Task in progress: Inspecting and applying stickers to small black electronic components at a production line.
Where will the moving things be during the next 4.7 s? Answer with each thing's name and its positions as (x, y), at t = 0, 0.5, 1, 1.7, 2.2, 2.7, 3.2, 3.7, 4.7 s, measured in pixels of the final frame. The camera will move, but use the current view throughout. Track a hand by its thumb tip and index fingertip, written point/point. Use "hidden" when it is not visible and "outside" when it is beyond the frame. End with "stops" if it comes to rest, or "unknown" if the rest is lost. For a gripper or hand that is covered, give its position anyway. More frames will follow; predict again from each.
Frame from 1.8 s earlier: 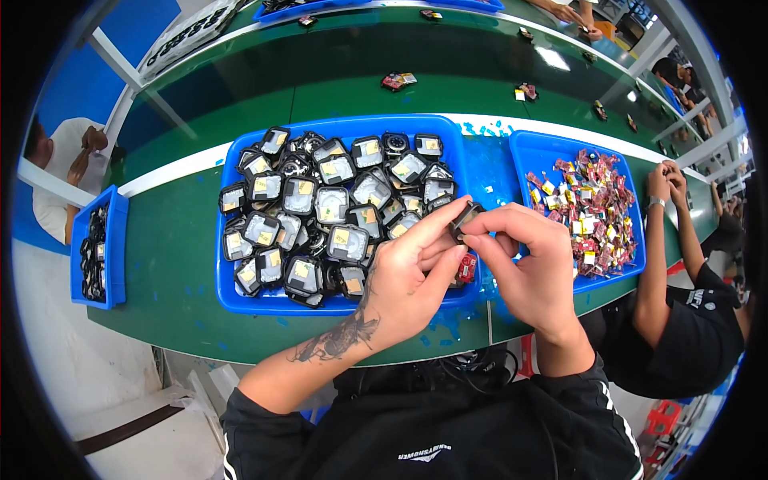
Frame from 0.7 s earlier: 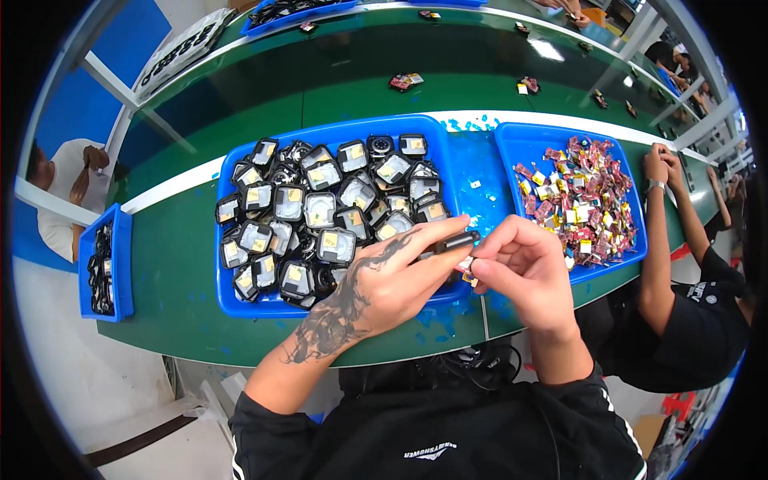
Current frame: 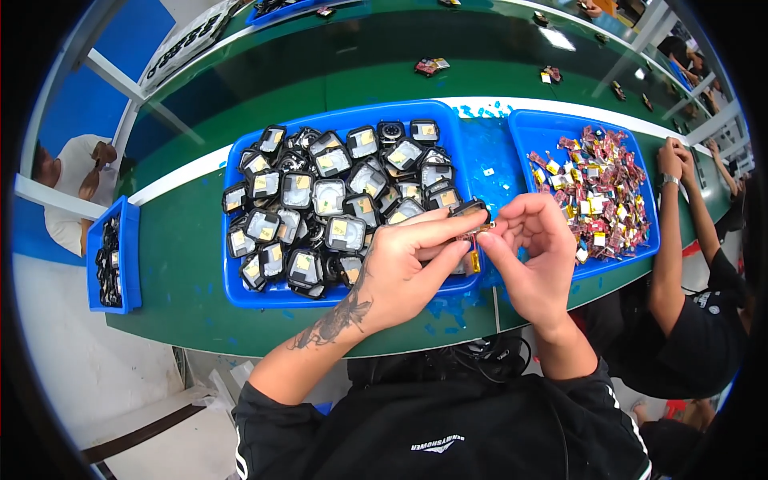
black square watch casing: (470, 215) (465, 218) (372, 126) (414, 9) stops
red circuit board with battery: (475, 244) (476, 240) (416, 127) (336, 75) stops
black square watch casing: hidden hidden hidden hidden (392, 216) (478, 314) (509, 350) (528, 378) (424, 205)
left hand: (464, 250)/(480, 212) (462, 240)/(473, 184) (404, 226)/(371, 158) (149, 441)/(95, 422) (372, 190)/(389, 163) (443, 412)/(455, 414) (427, 366)/(439, 359) (510, 388)/(518, 357) (434, 210)/(428, 181)
right hand: (481, 235)/(501, 212) (477, 231)/(493, 185) (419, 125)/(415, 86) (348, 117)/(353, 111) (398, 196)/(401, 176) (596, 320)/(591, 313) (529, 327)/(503, 338) (545, 388)/(530, 350) (582, 187)/(587, 182)

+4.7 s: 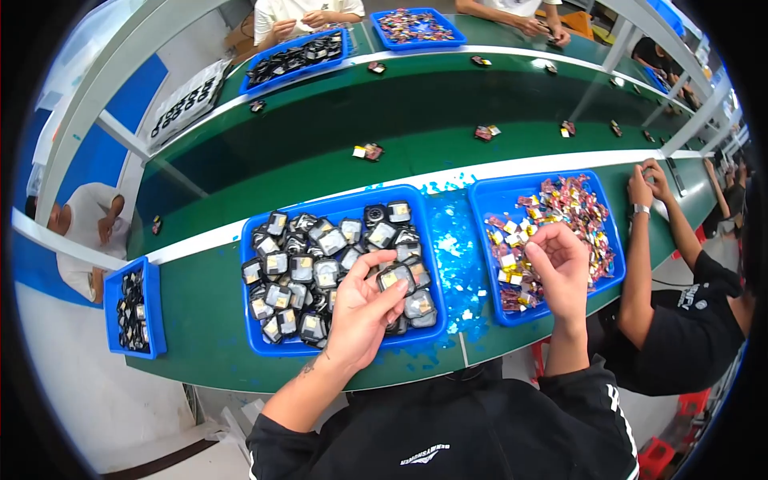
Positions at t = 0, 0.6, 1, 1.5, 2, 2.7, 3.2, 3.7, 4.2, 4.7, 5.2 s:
black square watch casing: (395, 280) (390, 292) (381, 292) (387, 292) (385, 265) (399, 266) (403, 269) (408, 276) (402, 271) (401, 277) (398, 294)
red circuit board with battery: (528, 244) (418, 285) (413, 284) (420, 301) (421, 286) (397, 297) (401, 298) (405, 305) (415, 294) (417, 298) (419, 289)
left hand: (402, 283)/(398, 261) (427, 295)/(427, 271) (423, 290)/(423, 286) (423, 291)/(427, 291) (400, 278)/(393, 241) (400, 281)/(407, 249) (406, 291)/(413, 257) (409, 299)/(417, 266) (400, 289)/(401, 251) (409, 298)/(427, 276) (413, 302)/(425, 291)
right hand: (527, 248)/(531, 244) (435, 274)/(439, 268) (431, 280)/(433, 275) (463, 264)/(453, 252) (444, 284)/(438, 271) (417, 279)/(417, 271) (420, 281)/(422, 273) (422, 288)/(432, 286) (425, 281)/(437, 248) (441, 297)/(443, 284) (437, 295)/(439, 287)

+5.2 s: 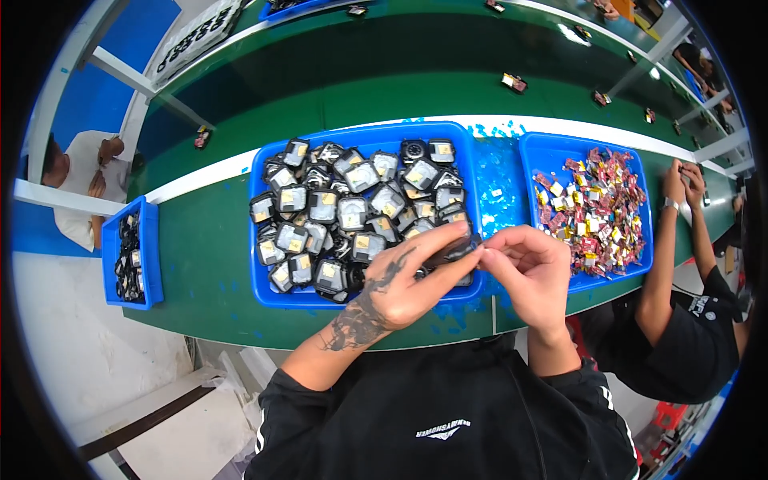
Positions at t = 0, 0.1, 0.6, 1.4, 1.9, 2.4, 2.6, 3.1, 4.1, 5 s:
black square watch casing: (454, 251) (455, 255) (460, 244) (451, 230) (424, 97) (501, 92) stops
red circuit board with battery: (481, 248) (483, 251) (462, 269) (447, 250) (422, 98) (498, 95) stops
black square watch casing: hidden hidden hidden hidden hidden (412, 216) (427, 239) (416, 237) (409, 220) (445, 232)
red circuit board with battery: hidden hidden hidden hidden hidden hidden hidden (580, 175) (592, 182) (480, 256)
left hand: (454, 259)/(474, 249) (457, 261)/(477, 253) (469, 273)/(477, 260) (453, 255)/(457, 203) (355, 220)/(350, 200) (423, 241)/(401, 187) (426, 235)/(410, 187) (418, 231)/(406, 203) (423, 243)/(430, 225) (472, 262)/(473, 250)
right hand: (484, 254)/(487, 246) (487, 254)/(487, 245) (483, 266)/(491, 243) (463, 238)/(471, 207) (430, 98)/(445, 84) (426, 222)/(421, 227) (445, 253)/(434, 249) (582, 181)/(587, 173) (600, 186)/(604, 181) (494, 254)/(497, 251)

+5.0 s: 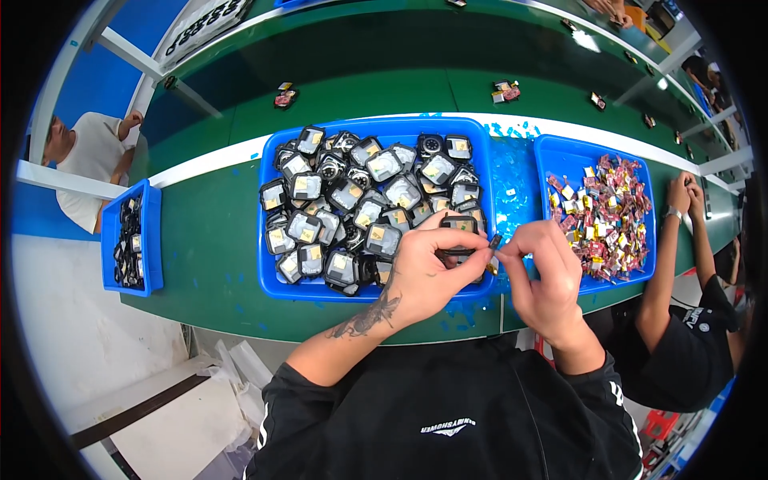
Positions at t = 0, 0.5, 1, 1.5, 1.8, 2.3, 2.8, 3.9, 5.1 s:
black square watch casing: (458, 228) (469, 249) (475, 216) (479, 219) (482, 219) (482, 221) (473, 211) (475, 238) (320, 90)
red circuit board with battery: (493, 253) (500, 268) (475, 251) (475, 253) (480, 252) (478, 254) (494, 233) (484, 247) (313, 95)
left hand: (485, 259)/(485, 247) (483, 258)/(495, 246) (464, 246)/(470, 193) (468, 247)/(470, 194) (469, 250)/(472, 196) (463, 248)/(467, 198) (460, 243)/(481, 219) (471, 257)/(481, 221) (480, 280)/(482, 314)
right hand: (507, 251)/(512, 249) (505, 254)/(499, 239) (481, 242)/(476, 226) (490, 238)/(487, 230) (487, 236)/(486, 228) (481, 235)/(500, 216) (495, 245)/(499, 232) (491, 249)/(506, 225) (323, 97)/(332, 78)

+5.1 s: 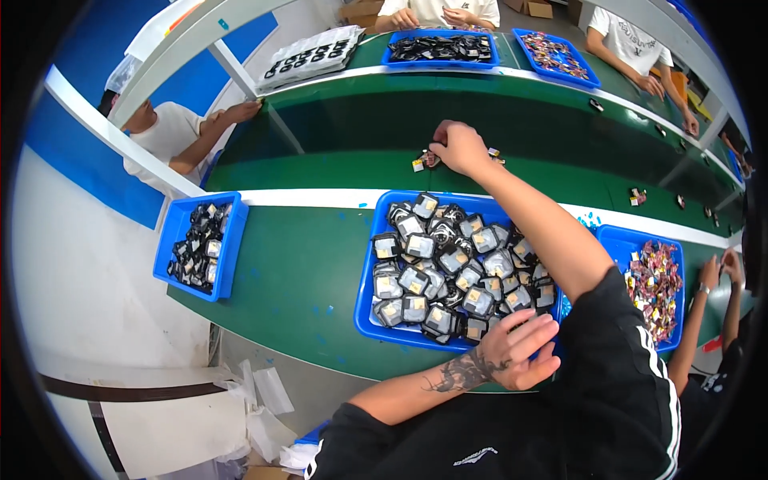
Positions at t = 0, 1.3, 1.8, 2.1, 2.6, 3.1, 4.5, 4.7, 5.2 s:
black square watch casing: (431, 158) (513, 170) stops
red circuit board with battery: (424, 161) (509, 171) stops
black square watch casing: hidden (521, 299) (543, 304) (546, 301) (528, 293) (533, 304) (534, 301) (538, 318) (542, 296)
red circuit board with battery: hidden (610, 284) (566, 331) (572, 313) (547, 312) (555, 322) (567, 316) (545, 329) (562, 314)
left hand: (549, 340)/(558, 360) (526, 298)/(526, 270) (550, 336)/(555, 327) (553, 348)/(562, 313) (545, 322)/(549, 311) (547, 332)/(547, 322) (527, 309)/(543, 283) (527, 324)/(549, 292) (530, 301)/(539, 284)
right hand: (429, 164)/(437, 148) (609, 289)/(615, 279) (564, 336)/(578, 325) (579, 320)/(590, 306) (562, 332)/(567, 316) (561, 321)/(559, 319) (572, 317)/(569, 310) (550, 327)/(549, 321) (562, 318)/(562, 308)

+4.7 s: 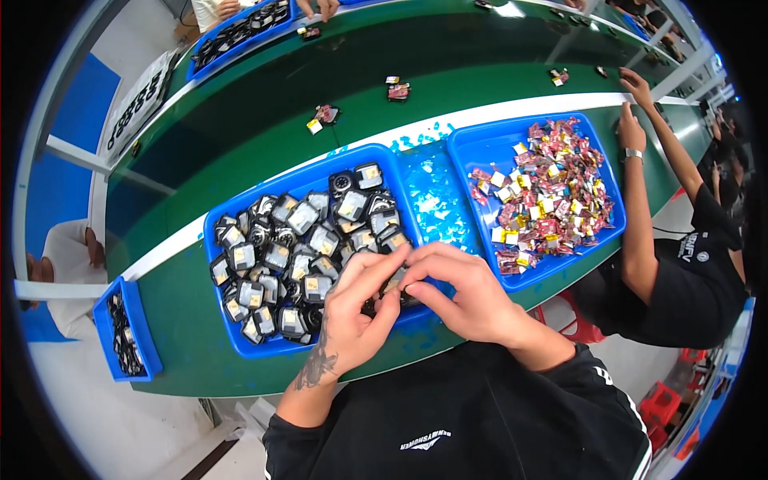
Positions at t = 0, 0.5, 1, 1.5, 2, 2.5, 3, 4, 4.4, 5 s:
black square watch casing: (394, 281) (389, 253) (404, 254) (405, 256) (410, 260) (389, 242) (385, 245) (411, 290) (420, 296) (418, 274)
red circuit board with battery: (406, 292) (420, 266) (406, 284) (410, 286) (413, 292) (396, 277) (396, 280) (438, 301) (439, 324) (433, 292)
left hand: (389, 290)/(393, 247) (371, 267)/(382, 239) (394, 277)/(394, 237) (399, 281)/(400, 240) (397, 281)/(405, 247) (372, 257)/(379, 228) (373, 272)/(392, 254) (416, 298)/(421, 291) (419, 320)/(422, 308) (422, 300)/(425, 276)
right hand: (412, 287)/(407, 281) (422, 271)/(416, 260) (411, 273)/(412, 266) (412, 271)/(416, 269) (419, 272)/(436, 267) (401, 284)/(411, 258) (403, 290)/(411, 255) (441, 289)/(439, 286) (449, 306)/(456, 301) (438, 285)/(443, 269)

